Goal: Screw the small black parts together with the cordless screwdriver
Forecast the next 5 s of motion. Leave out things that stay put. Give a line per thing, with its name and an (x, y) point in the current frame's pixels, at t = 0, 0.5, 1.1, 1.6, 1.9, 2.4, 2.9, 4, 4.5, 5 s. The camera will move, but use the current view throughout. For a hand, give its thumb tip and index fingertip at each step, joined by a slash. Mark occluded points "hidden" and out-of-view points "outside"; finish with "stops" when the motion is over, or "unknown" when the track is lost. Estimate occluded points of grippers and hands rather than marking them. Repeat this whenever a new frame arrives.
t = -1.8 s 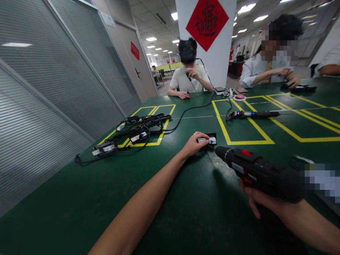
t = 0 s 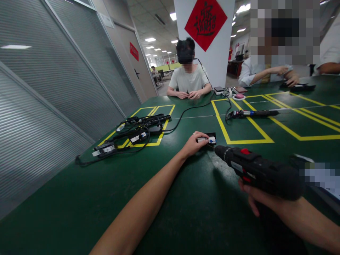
right hand: (240, 187)/(241, 187) (243, 186)/(246, 192) (237, 185)/(240, 187) (242, 185)/(243, 185) (241, 187)/(241, 183) (244, 184)/(243, 183) (239, 186)/(240, 185) (241, 185)/(241, 184) (241, 183)/(241, 184) (241, 185)/(240, 180)

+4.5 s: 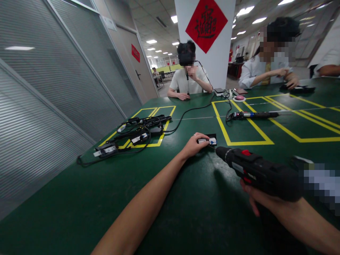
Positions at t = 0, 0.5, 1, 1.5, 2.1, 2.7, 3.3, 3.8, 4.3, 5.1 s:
right hand: (241, 184)/(241, 185) (241, 186)/(240, 181) (241, 186)/(240, 182) (243, 184)/(241, 175) (244, 184)/(240, 174) (243, 184)/(241, 179) (244, 184)/(243, 184) (243, 184)/(239, 175) (242, 184)/(240, 177) (242, 185)/(241, 183)

